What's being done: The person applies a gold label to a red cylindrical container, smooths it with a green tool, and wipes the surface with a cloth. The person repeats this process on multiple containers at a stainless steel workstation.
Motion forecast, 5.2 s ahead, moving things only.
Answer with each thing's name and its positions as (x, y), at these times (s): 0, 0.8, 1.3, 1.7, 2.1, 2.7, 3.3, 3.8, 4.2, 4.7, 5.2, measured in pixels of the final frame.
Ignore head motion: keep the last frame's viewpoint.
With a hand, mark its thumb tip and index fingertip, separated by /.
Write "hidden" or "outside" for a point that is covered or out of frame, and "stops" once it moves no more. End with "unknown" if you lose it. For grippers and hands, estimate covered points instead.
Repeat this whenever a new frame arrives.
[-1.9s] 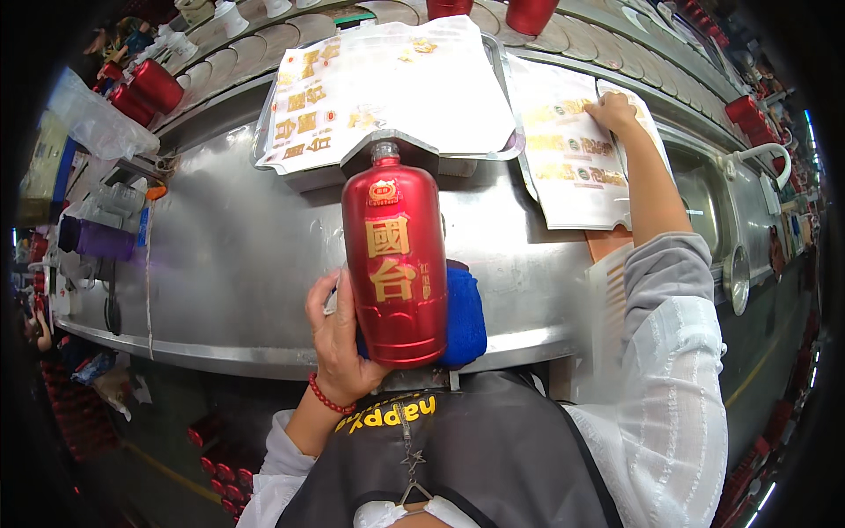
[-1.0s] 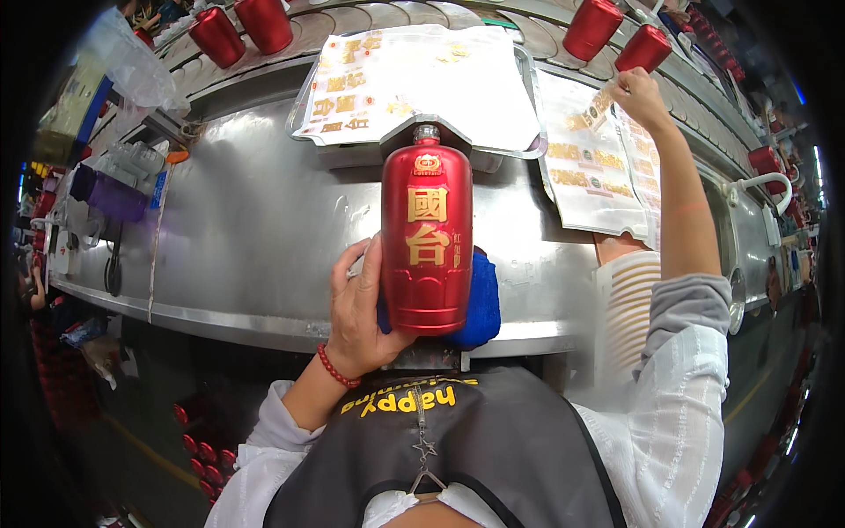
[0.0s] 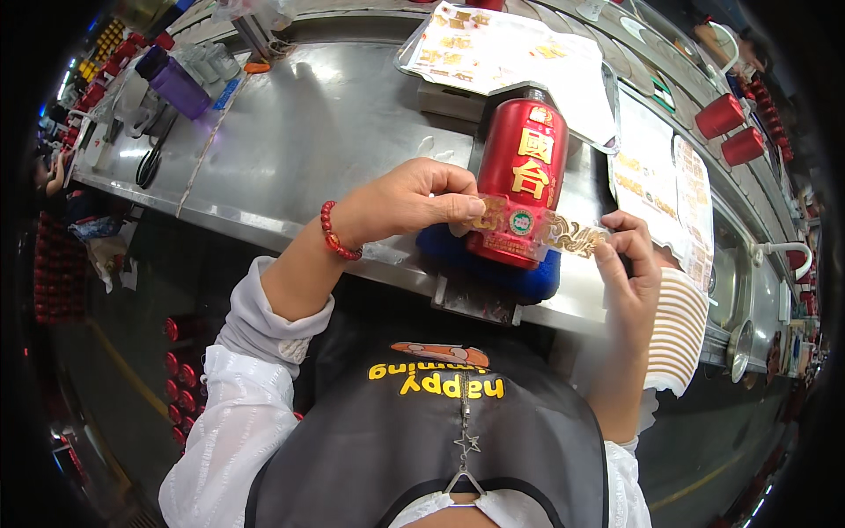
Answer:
dark green squeegee card: hidden hidden hidden hidden (573, 234) (570, 238) (513, 275) (549, 266) stops
left hand: (482, 209)/(468, 225) (485, 207)/(463, 221) (485, 208)/(463, 221) (487, 209)/(462, 220) (515, 226)/(485, 142) (498, 242)/(482, 147) (488, 271)/(481, 161) (501, 254)/(475, 155) (501, 239)/(473, 155) (500, 238)/(474, 155) (498, 226)/(473, 153)
right hand: (597, 246)/(605, 257) (575, 247)/(581, 255) (568, 247)/(575, 254) (576, 235)/(579, 235) (540, 224)/(560, 227) (530, 244)/(560, 225) (535, 268)/(536, 245) (552, 249)/(557, 241) stops

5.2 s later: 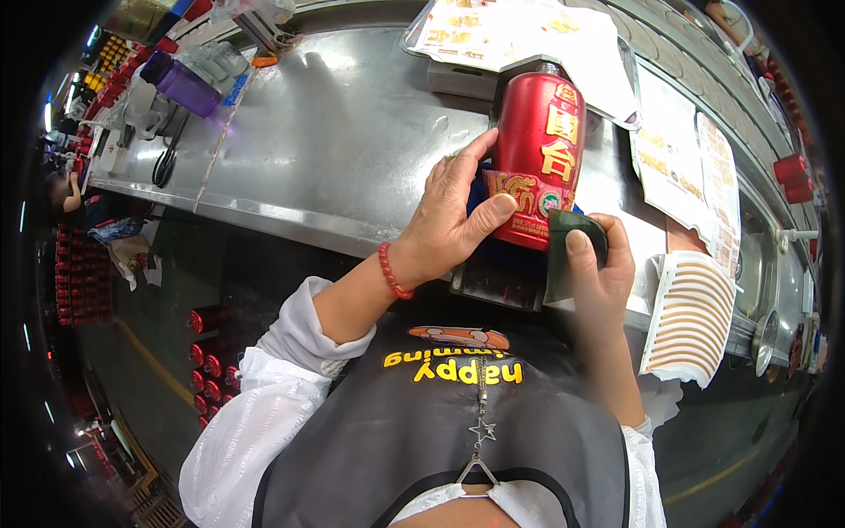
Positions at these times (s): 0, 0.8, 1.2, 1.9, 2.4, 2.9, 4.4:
gold dragon label with green emblem: (547, 203) (539, 202) (541, 205) (537, 201) (538, 200) (533, 202) (514, 197)
dark green squeegee card: (569, 249) (608, 247) (580, 233) (586, 241) (579, 243) (586, 220) (613, 192)
left hand: (516, 209)/(488, 133) (522, 253)/(561, 252) (488, 240)/(492, 185) (513, 252)/(501, 183) (503, 246)/(503, 176) (527, 251)/(502, 151) unknown
right hand: (570, 234)/(576, 226) (614, 232)/(610, 226) (582, 217)/(586, 209) (595, 236)/(602, 210) (591, 229)/(588, 212) (572, 244)/(558, 202) (590, 220)/(583, 206)

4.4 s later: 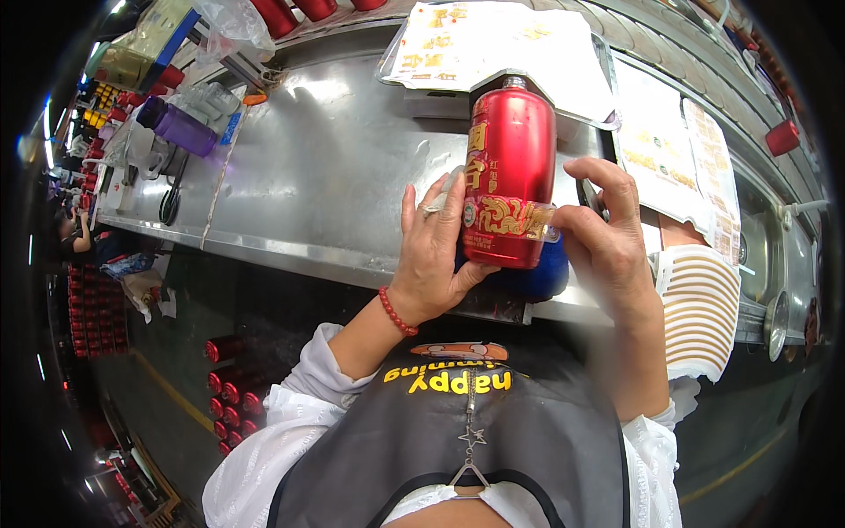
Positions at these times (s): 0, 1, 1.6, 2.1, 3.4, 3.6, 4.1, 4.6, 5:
gold dragon label with green emblem: (491, 215) (507, 217) (498, 212) (496, 212) (524, 214) (517, 215) (512, 211) (514, 213) (525, 212)
dark green squeegee card: (590, 198) (557, 235) (524, 275) (534, 212) (564, 228) (543, 218) (576, 219) (551, 245) (570, 242)
right hand: (570, 228)/(560, 216) (563, 216)/(564, 205) (527, 260)/(525, 236) (550, 187)/(554, 168) (570, 209)/(571, 199) (545, 195)/(552, 172) (577, 204)/(578, 186) (565, 225)/(566, 208) (577, 224)/(574, 212)

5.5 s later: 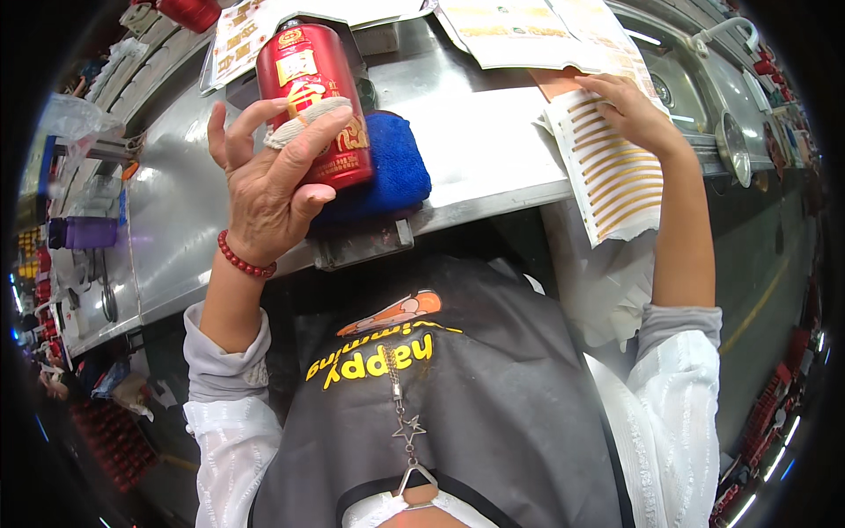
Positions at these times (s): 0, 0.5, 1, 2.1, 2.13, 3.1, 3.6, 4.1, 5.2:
red bottle with gold characters: (314, 106) (312, 113) (293, 113) (306, 110) (308, 109) (309, 111) (318, 106) stops
gold dragon label with green emblem: (337, 136) (316, 143) (304, 150) (309, 145) (309, 145) (311, 144) (322, 149) stops
thin gold strip: hidden (575, 86) (390, 196) (348, 180) (346, 180) (354, 177) (356, 179) (367, 185) (366, 180)
left hand: (344, 190)/(343, 113) (325, 195)/(254, 142) (376, 215)/(338, 173) (316, 190)/(304, 197) (313, 189)/(303, 196) (323, 181)/(284, 168) (322, 183)/(290, 166) (337, 187)/(295, 168) (339, 188)/(301, 161)
right hand: (604, 103)/(582, 83) (586, 87)/(588, 87) (419, 181)/(419, 175) (370, 170)/(394, 161) (370, 170)/(394, 161) (374, 165)/(398, 161) (368, 177)/(402, 166) (384, 183)/(406, 173) (382, 180)/(409, 169)

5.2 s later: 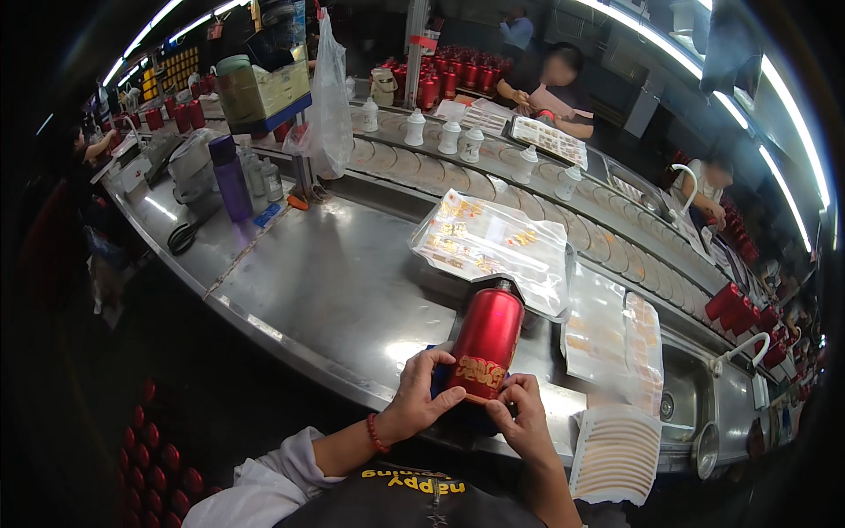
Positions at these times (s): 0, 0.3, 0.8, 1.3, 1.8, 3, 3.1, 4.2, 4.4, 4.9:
thin gold strip: (477, 399) (476, 399) (476, 397) (477, 397) (479, 397) (481, 395) (481, 396) (491, 390) stops
right hand: (486, 405)/(501, 407) (488, 404)/(502, 407) (487, 403)/(502, 406) (489, 402)/(504, 407) (489, 401)/(504, 404) (490, 402)/(507, 406) (491, 402)/(507, 406) (503, 395)/(511, 396) (503, 394)/(517, 400) (503, 396)/(510, 396)

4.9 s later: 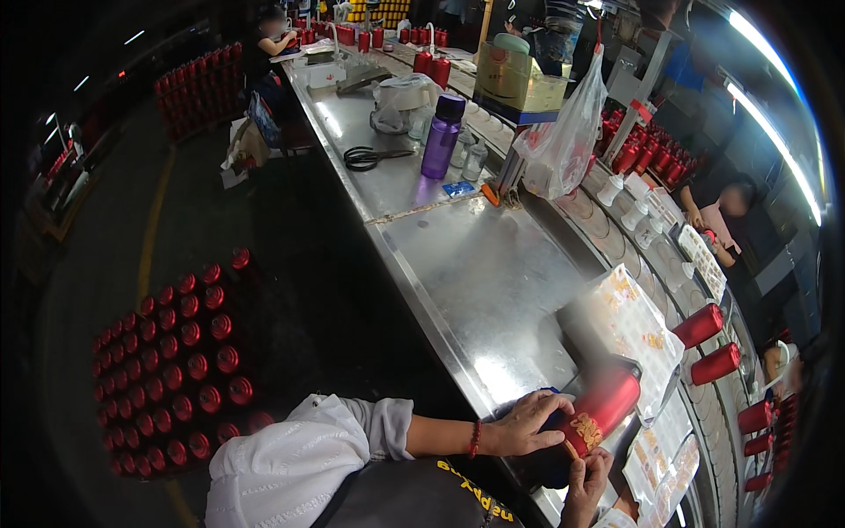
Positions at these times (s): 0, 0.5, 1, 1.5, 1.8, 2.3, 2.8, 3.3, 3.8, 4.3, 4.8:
left hand: (560, 437)/(570, 410) (550, 421)/(557, 406) (559, 425)/(561, 402) (563, 426)/(562, 402) (566, 432)/(562, 401) (565, 424)/(563, 401) (568, 433)/(562, 400) (564, 436)/(562, 400) (566, 442)/(566, 396) stops

